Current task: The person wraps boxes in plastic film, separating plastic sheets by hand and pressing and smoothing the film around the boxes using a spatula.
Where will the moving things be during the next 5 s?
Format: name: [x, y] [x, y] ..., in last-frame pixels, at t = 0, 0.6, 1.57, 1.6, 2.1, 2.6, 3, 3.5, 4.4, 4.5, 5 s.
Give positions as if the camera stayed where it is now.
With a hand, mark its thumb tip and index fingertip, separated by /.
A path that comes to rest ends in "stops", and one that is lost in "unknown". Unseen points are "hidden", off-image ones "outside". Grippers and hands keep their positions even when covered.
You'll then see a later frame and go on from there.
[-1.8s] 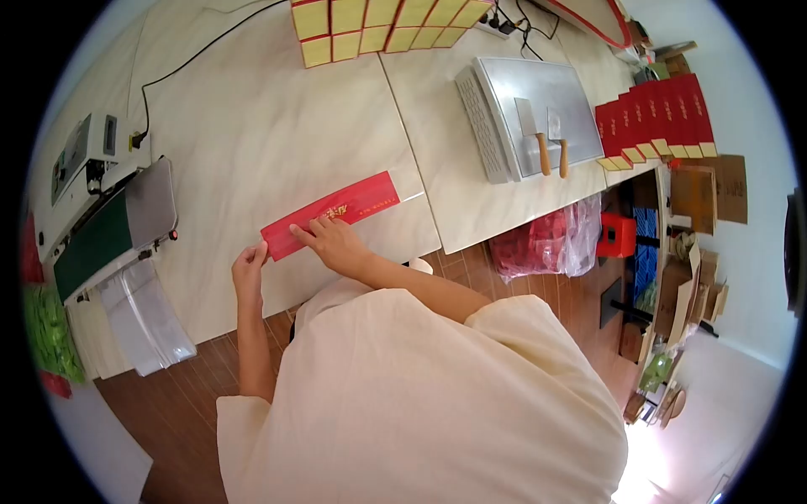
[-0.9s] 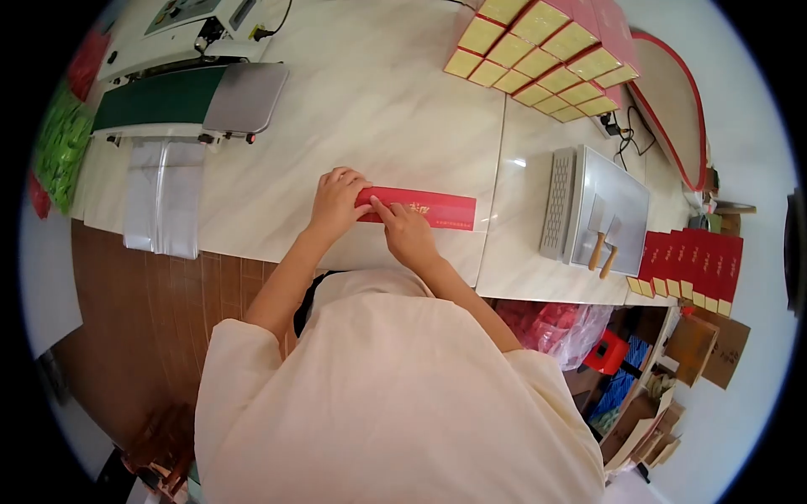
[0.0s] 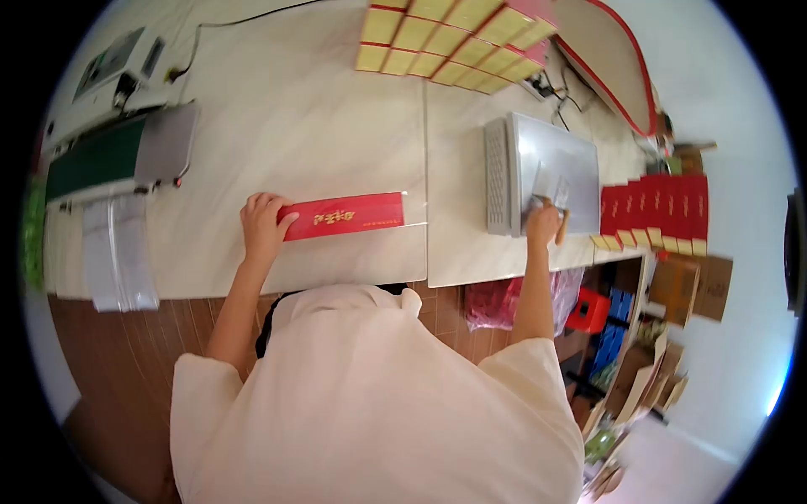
red and gold box in clear film: [342, 215] [334, 214] [334, 215] [335, 215] [340, 213] [337, 216] [331, 217] [315, 219] [319, 220] [320, 219] [328, 216]
metal spatula with wooden handle: [545, 192] [335, 240] [374, 169] [377, 168] [367, 230] [398, 224] [404, 225] [310, 237] [300, 205] [312, 203] [302, 237]
left hand: [293, 215]/[287, 206] [294, 217]/[289, 206] [293, 215]/[289, 205] [293, 215]/[289, 205] [294, 215]/[289, 204] [294, 215]/[289, 203] [291, 216]/[284, 204] [244, 224]/[250, 223] [253, 221]/[258, 232] stops
right hand: [538, 207]/[544, 201] [368, 241]/[364, 234] [391, 188]/[396, 184] [394, 189]/[400, 185] [369, 256]/[381, 258] [396, 248]/[408, 253] [405, 245]/[416, 249] [347, 237]/[350, 229] [332, 208]/[335, 204] [344, 209]/[347, 207] [321, 258]/[334, 253]

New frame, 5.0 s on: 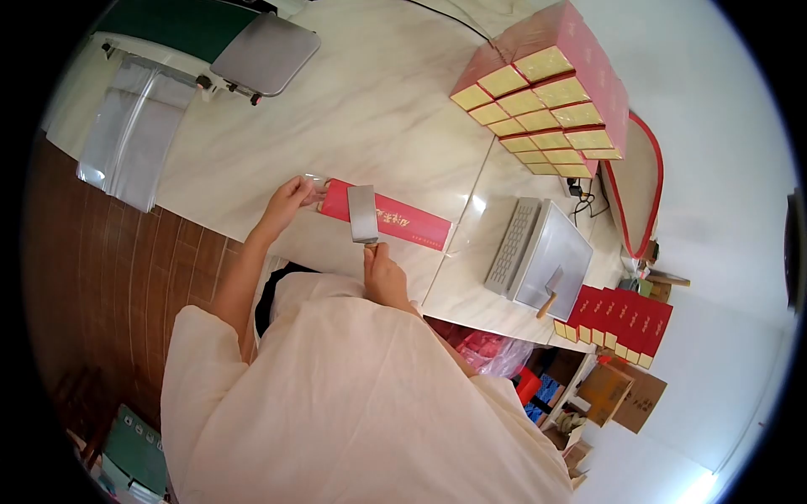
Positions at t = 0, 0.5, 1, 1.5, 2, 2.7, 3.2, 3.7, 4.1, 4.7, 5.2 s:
red and gold box in clear film: [385, 215] [384, 215] [377, 213] [377, 213] [377, 213] [377, 213] [377, 213] [377, 213] [383, 213] [385, 213] [415, 212]
metal spatula with wooden handle: [366, 224] [325, 200] [392, 171] [552, 267] stops
left hand: [311, 179]/[309, 197] [305, 181]/[314, 192] [262, 174]/[271, 174] unknown
right hand: [368, 250]/[378, 251] [326, 227]/[339, 229] [395, 201]/[399, 206] [550, 272]/[536, 272] [550, 272]/[538, 273] [563, 287]/[559, 288] [561, 287]/[557, 286] [491, 235]/[492, 228] [376, 214]/[379, 210] [361, 226]/[378, 189] [421, 259]/[445, 226]

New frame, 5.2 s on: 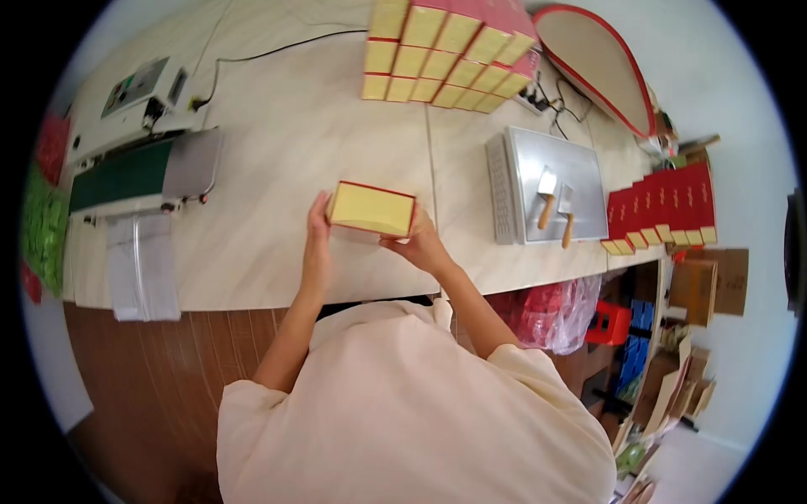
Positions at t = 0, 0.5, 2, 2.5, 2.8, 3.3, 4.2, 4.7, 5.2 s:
red and gold box in clear film: [373, 212] [416, 213] [393, 204] [397, 202] [396, 201] [396, 214] [403, 216] [405, 220] [380, 217]
metal spatula with wooden handle: [567, 213] [572, 209] [461, 228] [451, 226] [451, 227] [488, 237] [463, 210] [466, 213] [584, 186]
left hand: [311, 219]/[322, 189] [393, 206]/[385, 200] [409, 237]/[405, 228] [390, 223]/[385, 221] [390, 218]/[385, 217] [388, 214]/[386, 210] [406, 187]/[406, 172] [397, 200]/[398, 191] [373, 229]/[337, 180]
right hand: [380, 250]/[385, 210] [562, 219]/[573, 218] [469, 239]/[471, 232] [460, 239]/[461, 230] [457, 242]/[460, 233] [498, 250]/[501, 242] [461, 229]/[464, 222] [458, 230]/[464, 225] [575, 202]/[572, 203]

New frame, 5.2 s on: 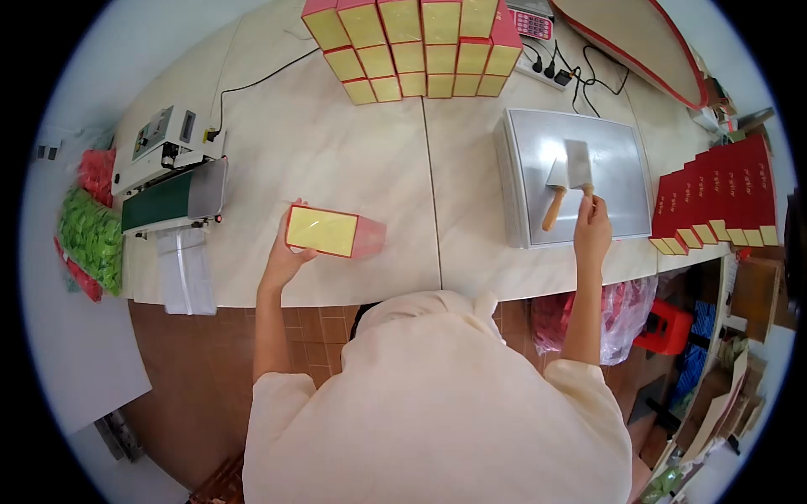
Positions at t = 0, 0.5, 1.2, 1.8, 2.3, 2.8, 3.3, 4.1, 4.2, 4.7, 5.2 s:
red and gold box in clear film: [330, 233] [345, 222] [359, 222] stops
metal spatula with wooden handle: [559, 189] [559, 189] [559, 189] [559, 185] [457, 234] [426, 245] [424, 248] [432, 250] [436, 249] [568, 191] [560, 199]
metal spatula with wooden handle: [581, 175] [595, 200] stops
left hand: [314, 248]/[295, 201] [355, 242]/[308, 220] [405, 289]/[374, 256] [366, 234]/[362, 237] [376, 234]/[371, 233] [354, 228]/[352, 221] [352, 229]/[348, 217] [360, 225]/[355, 220] [354, 224]/[348, 220] [370, 241]/[358, 232] [375, 241]/[370, 240]
right hand: [581, 196]/[581, 197] [590, 212]/[603, 210] [397, 195]/[374, 201] [554, 204]/[565, 202] [491, 252]/[497, 241] [458, 264]/[461, 251] [457, 265]/[464, 255] [466, 267]/[471, 257] [469, 266]/[475, 255] [572, 203]/[574, 208] [437, 218]/[434, 202]

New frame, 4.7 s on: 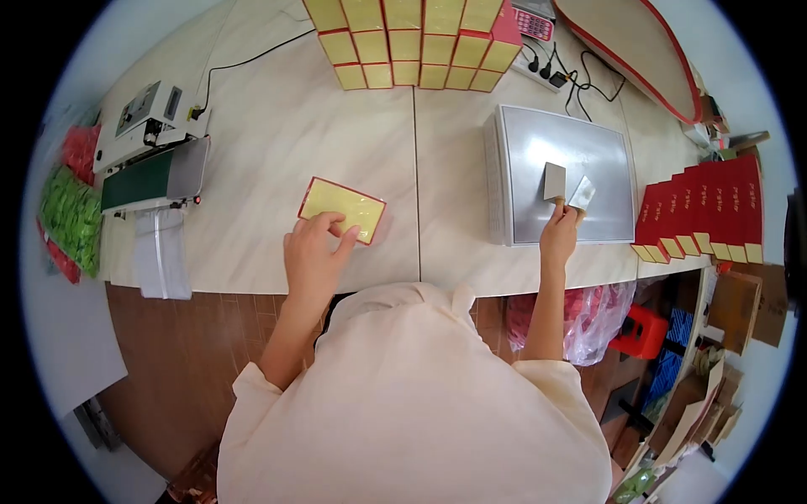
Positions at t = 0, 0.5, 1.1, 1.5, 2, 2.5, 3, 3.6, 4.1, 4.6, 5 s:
metal spatula with wooden handle: [556, 192] [549, 199] [549, 199] [549, 199] [549, 199] [553, 190] [550, 192] [439, 240] [417, 240] [391, 218] [393, 215]
left hand: [352, 230]/[340, 220] [357, 230]/[352, 229] [367, 223]/[360, 227] [369, 217]/[363, 220] [374, 224]/[370, 224] [382, 215]/[373, 211] [352, 201]/[352, 209] [358, 210]/[348, 213] [339, 205]/[338, 195] [334, 213]/[338, 207] [337, 213]/[341, 209]
right hand: [559, 204]/[560, 209] [423, 210]/[420, 193] [393, 212]/[385, 199] [390, 214]/[386, 201] [391, 209]/[389, 199] [547, 204]/[555, 200] [541, 209]/[551, 219] [471, 260]/[476, 248] [446, 261]/[450, 250] [421, 240]/[425, 228] [421, 231]/[429, 226]

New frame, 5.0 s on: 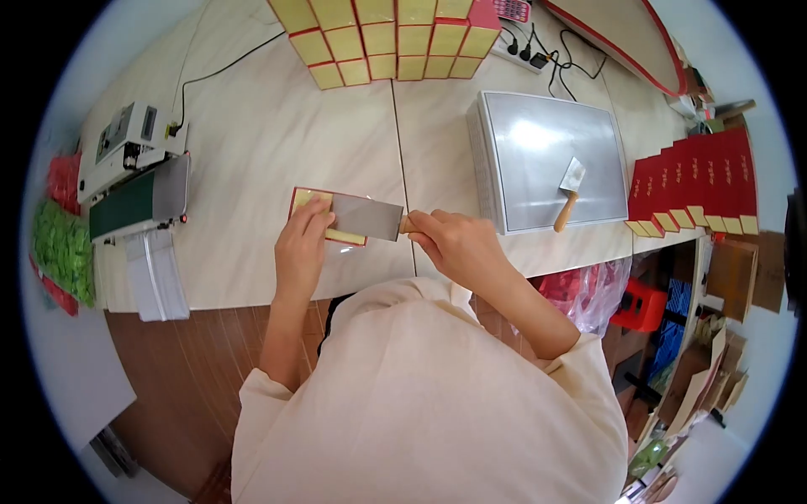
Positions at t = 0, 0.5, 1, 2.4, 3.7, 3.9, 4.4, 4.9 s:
red and gold box in clear film: [330, 215] [332, 217] [322, 220] [324, 223] [309, 227] [311, 222] [317, 226] [321, 227]
metal spatula with wooden handle: [382, 219] [393, 223] [377, 204] [333, 239] [355, 213] [331, 228] [329, 236] [328, 239]
left hand: [325, 221]/[328, 216] [321, 224]/[321, 220] [313, 235]/[313, 224] [325, 222]/[321, 221] [314, 264]/[308, 257] [308, 265]/[300, 251] [307, 226]/[302, 223] [312, 221]/[303, 221]
right hand: [412, 232]/[420, 226] [430, 233]/[427, 219] [419, 222]/[422, 204] [372, 248]/[369, 233] [400, 228]/[403, 215] [373, 242]/[374, 229] [368, 240]/[368, 228] [367, 246]/[364, 234]

